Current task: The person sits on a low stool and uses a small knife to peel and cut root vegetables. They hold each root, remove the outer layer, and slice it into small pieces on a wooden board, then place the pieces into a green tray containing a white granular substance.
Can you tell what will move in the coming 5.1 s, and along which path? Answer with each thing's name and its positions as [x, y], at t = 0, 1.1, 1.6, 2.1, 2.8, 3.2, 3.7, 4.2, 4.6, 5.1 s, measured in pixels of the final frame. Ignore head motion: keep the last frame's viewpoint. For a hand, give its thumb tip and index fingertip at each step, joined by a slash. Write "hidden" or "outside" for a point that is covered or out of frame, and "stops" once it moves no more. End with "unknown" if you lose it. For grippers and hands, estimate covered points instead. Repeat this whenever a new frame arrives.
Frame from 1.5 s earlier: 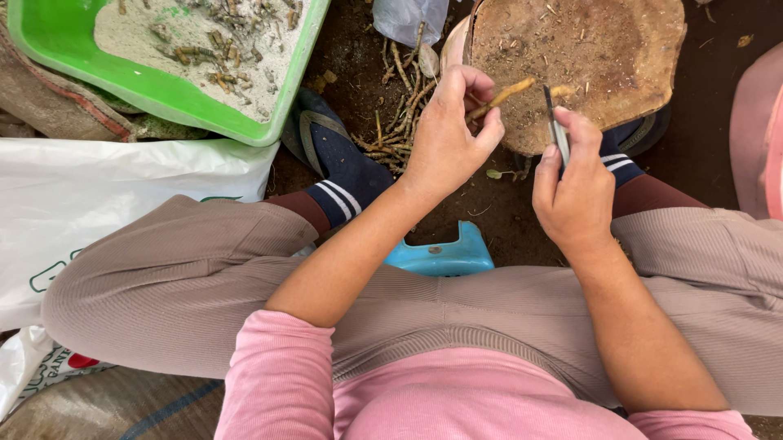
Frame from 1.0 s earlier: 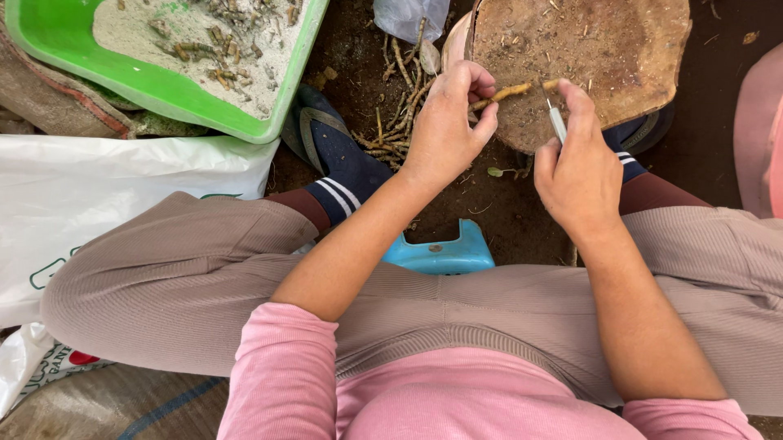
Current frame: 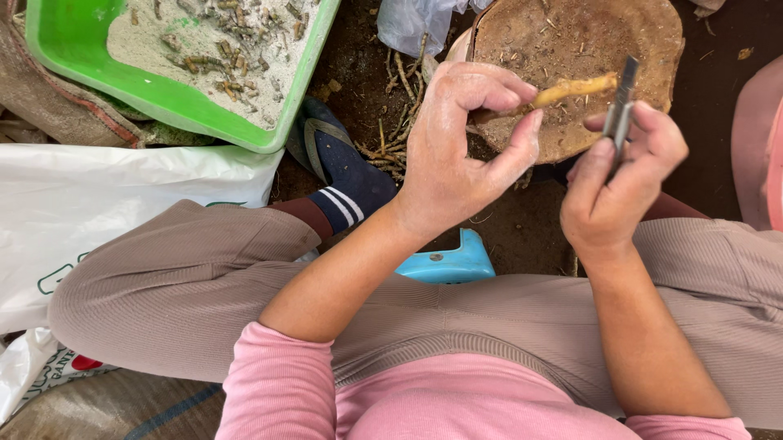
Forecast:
small utility knife: [618, 120] [520, 142] [516, 139] [519, 143] [522, 143] [513, 141] [510, 142] [525, 143] [535, 141] [520, 146]
long thin yellow-brown root: [557, 94] [495, 112] [496, 112] [493, 108] [490, 111] [488, 114] [481, 116] [484, 120] [497, 112] [498, 112]
left hand: [532, 121]/[502, 100] [492, 124]/[480, 106] [491, 124]/[482, 107] [492, 121]/[477, 111] [486, 120]/[474, 106] [490, 121]/[475, 111] [489, 122]/[478, 116] [478, 132]/[474, 115] [491, 124]/[479, 103] [493, 123]/[483, 100]
right hand: [600, 144]/[633, 116] [523, 161]/[521, 123] [518, 158]/[517, 120] [523, 170]/[524, 133] [523, 160]/[526, 123] [516, 162]/[516, 125] [512, 161]/[514, 124] [525, 159]/[531, 124] [533, 158]/[542, 120] [522, 161]/[519, 126]

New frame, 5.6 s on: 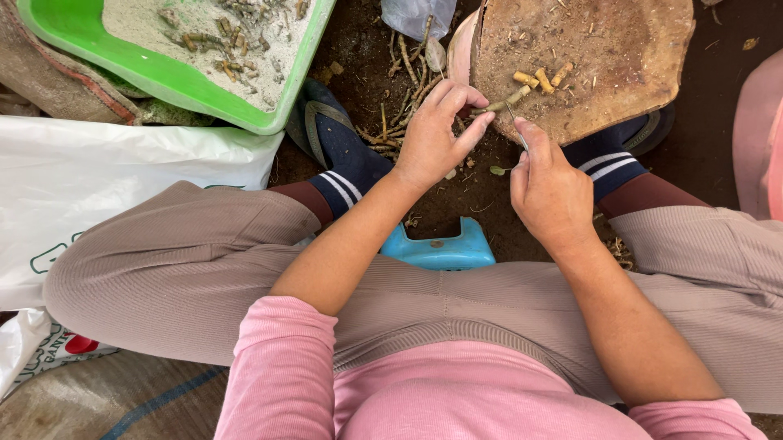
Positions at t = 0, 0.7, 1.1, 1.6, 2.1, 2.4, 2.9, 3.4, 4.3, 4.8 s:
small utility knife: [522, 138] [517, 139] [533, 141] [552, 108] [560, 117] [563, 121] [575, 150] [586, 149] [598, 147] [600, 150]
long thin yellow-brown root: [498, 106] [491, 108] [492, 96] [519, 89] [544, 88] [550, 89] [548, 69] [579, 99] [600, 128] [602, 142]
left hand: [490, 119]/[481, 104] [489, 120]/[480, 107] [484, 115]/[477, 99] [509, 109]/[507, 86] [541, 122]/[526, 102] [543, 127]/[533, 107] [526, 92]/[520, 77] [549, 126]/[542, 109] [566, 149]/[562, 134] [566, 159]/[571, 143]
right hand: [524, 158]/[523, 121] [518, 157]/[519, 119] [531, 158]/[540, 122] [560, 123]/[567, 84] [563, 131]/[579, 84] [564, 132]/[576, 91] [572, 165]/[555, 132] [593, 158]/[627, 99] [603, 153]/[640, 99] [603, 157]/[623, 130]

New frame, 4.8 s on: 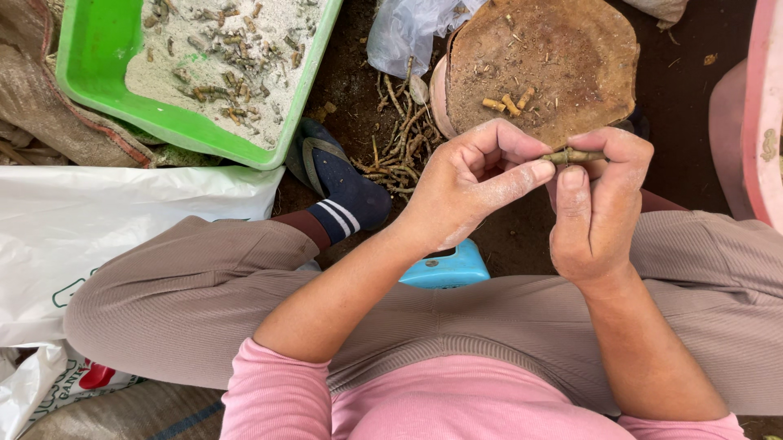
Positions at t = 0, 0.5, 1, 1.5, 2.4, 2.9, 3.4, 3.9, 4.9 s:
small utility knife: [569, 164] [570, 197] [568, 199] [620, 133] [552, 93] [576, 87] [573, 95] [565, 88] [468, 97]
long thin yellow-brown root: [569, 156] [554, 159] [503, 137] hidden hidden hidden hidden hidden hidden
short yellow root piece: [525, 98] [525, 98] [525, 98] [525, 98] [527, 93] [542, 87] [540, 94] [527, 83] hidden
left hand: [538, 175]/[542, 159] [528, 160]/[538, 157] [492, 129]/[523, 120] [498, 116]/[500, 123] [501, 113]/[480, 94] [510, 99]/[500, 81] [521, 94]/[506, 75] [491, 47]/[491, 64] [351, 51]/outside
right hand: [572, 170]/[587, 145] [594, 157]/[561, 158] [586, 161]/[562, 154] [593, 120]/[597, 93] [525, 104]/[539, 83] [543, 94]/[552, 79] [541, 102]/[550, 86] [527, 90]/[537, 74] [441, 97]/[436, 82]

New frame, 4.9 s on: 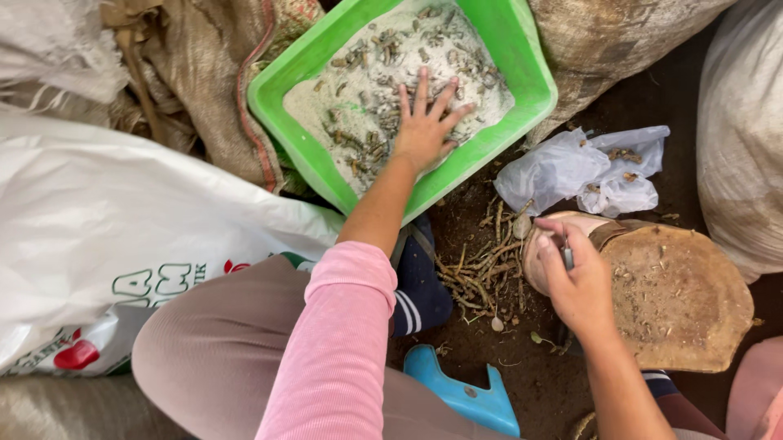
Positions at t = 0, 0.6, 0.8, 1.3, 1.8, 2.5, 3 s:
small utility knife: [568, 254] [587, 266] [580, 263] [587, 271] [581, 270] [576, 267] [616, 282]
left hand: [463, 144]/[478, 100] [382, 83]/[380, 60] [364, 91]/[336, 82] [446, 105]/[458, 74] [481, 68]/[478, 44] [398, 176]/[378, 132] [390, 68]/[377, 49]
right hand: [545, 242]/[543, 224] [564, 253]/[561, 235] [557, 248]/[553, 231] [565, 255]/[562, 237] [560, 255]/[556, 238] [555, 253]/[552, 235] [591, 265]/[590, 245]

